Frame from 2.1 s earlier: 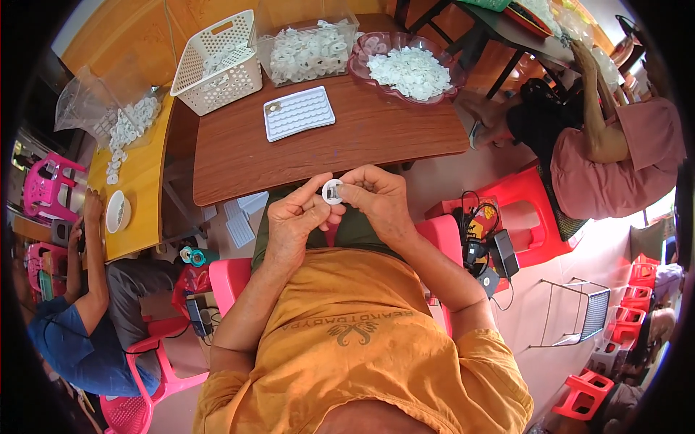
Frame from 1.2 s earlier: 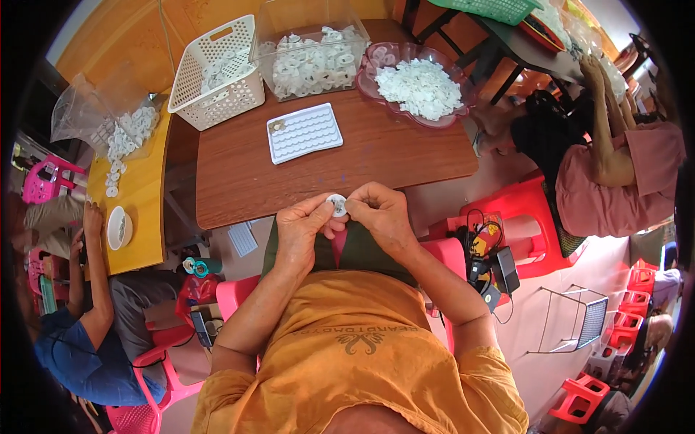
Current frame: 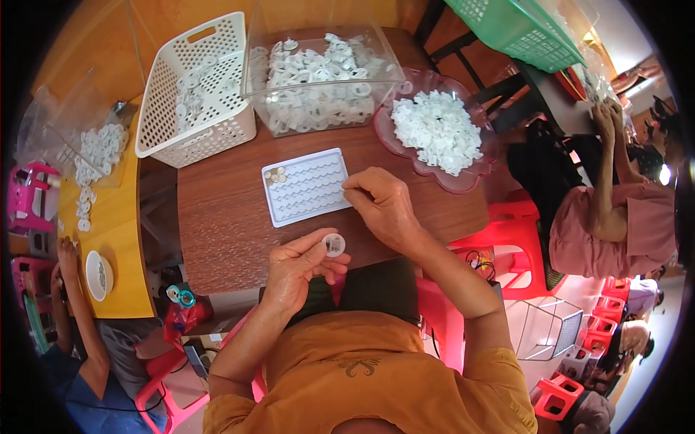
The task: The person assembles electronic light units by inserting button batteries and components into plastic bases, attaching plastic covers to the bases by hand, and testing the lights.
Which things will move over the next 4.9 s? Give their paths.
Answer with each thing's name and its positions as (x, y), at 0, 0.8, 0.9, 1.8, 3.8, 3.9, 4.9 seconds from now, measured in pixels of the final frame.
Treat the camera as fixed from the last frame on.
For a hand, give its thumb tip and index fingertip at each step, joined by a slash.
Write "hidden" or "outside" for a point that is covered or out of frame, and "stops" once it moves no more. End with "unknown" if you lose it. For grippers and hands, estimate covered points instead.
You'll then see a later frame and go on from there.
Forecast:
round white plastic light base: (333, 245) (331, 246) (330, 247) (325, 243) (346, 257) (346, 257) (329, 251)
left hand: (320, 244)/(332, 232) (318, 247)/(333, 234) (318, 247)/(333, 234) (314, 245)/(326, 231) (340, 267)/(342, 245) (340, 267)/(342, 245) (323, 254)/(331, 240)
right hand: (348, 191)/(347, 186) (289, 183)/(290, 182) (289, 183)/(290, 182) (309, 191)/(311, 186) (356, 262)/(356, 254) (357, 263)/(356, 254) (336, 246)/(344, 243)

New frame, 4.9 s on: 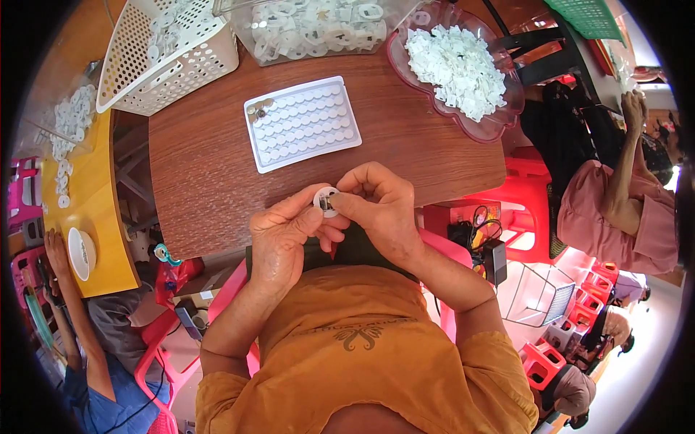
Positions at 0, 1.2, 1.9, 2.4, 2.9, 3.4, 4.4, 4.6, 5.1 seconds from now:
round white plastic light base: (327, 202) (311, 193) (311, 191) (311, 190) (321, 198) (329, 209) stops
small silver button battery: (329, 202) (312, 194) (312, 192) (312, 190) hidden hidden hidden hidden hidden
small silver button battery: (268, 103) (268, 103) hidden hidden (325, 191) (329, 198) (338, 213) (336, 211) (333, 209)
left hand: (319, 207)/(329, 187) (301, 199)/(308, 177) unknown
right hand: (336, 196)/(345, 192) (297, 106)/(294, 97) (271, 102)/(274, 97) (286, 111)/(282, 109) (336, 188)/(339, 181) (348, 230)/(345, 207) (351, 217)/(354, 207) (348, 220)/(350, 209) (348, 222)/(346, 210)

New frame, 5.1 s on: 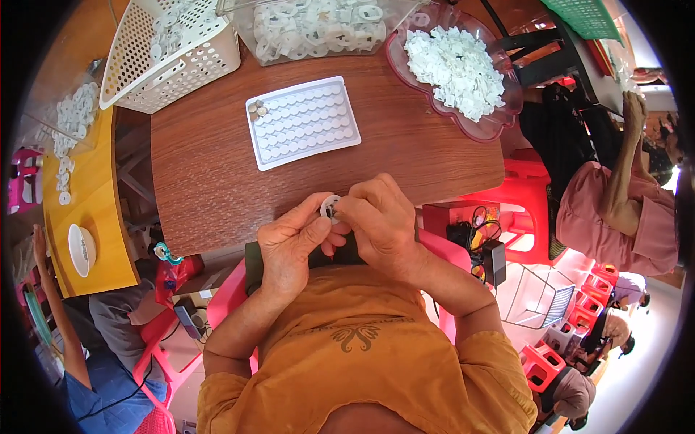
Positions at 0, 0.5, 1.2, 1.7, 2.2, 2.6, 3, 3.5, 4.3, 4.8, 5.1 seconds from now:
round white plastic light base: (331, 208) (327, 206) (324, 203) (324, 205) (322, 204) (324, 202) (322, 202) (325, 201) (320, 202) (336, 193) (326, 193)
left hand: (326, 215)/(334, 195) (324, 213)/(329, 191) (317, 206)/(330, 192) (317, 208)/(327, 190) (311, 205)/(323, 187) (311, 207)/(318, 183) (310, 206)/(319, 183) (312, 204)/(323, 182) (317, 190)/(319, 180) (332, 192)/(331, 174) (325, 185)/(331, 175)
right hand: (346, 220)/(344, 207) (338, 205)/(339, 200) (331, 196)/(334, 189) (329, 200)/(333, 194) (335, 200)/(336, 196) (337, 203)/(339, 194) (336, 202)/(338, 197) (336, 203)/(339, 198) (331, 203)/(330, 197) (353, 194)/(347, 189) (435, 133)/(437, 123)

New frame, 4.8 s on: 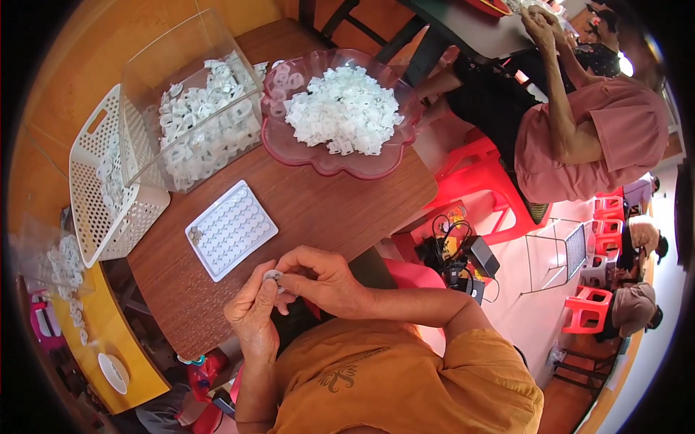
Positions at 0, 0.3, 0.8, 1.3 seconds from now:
right hand: (283, 278)/(279, 275) (327, 198)/(324, 188) (323, 129)/(319, 122) (318, 128)/(321, 125)

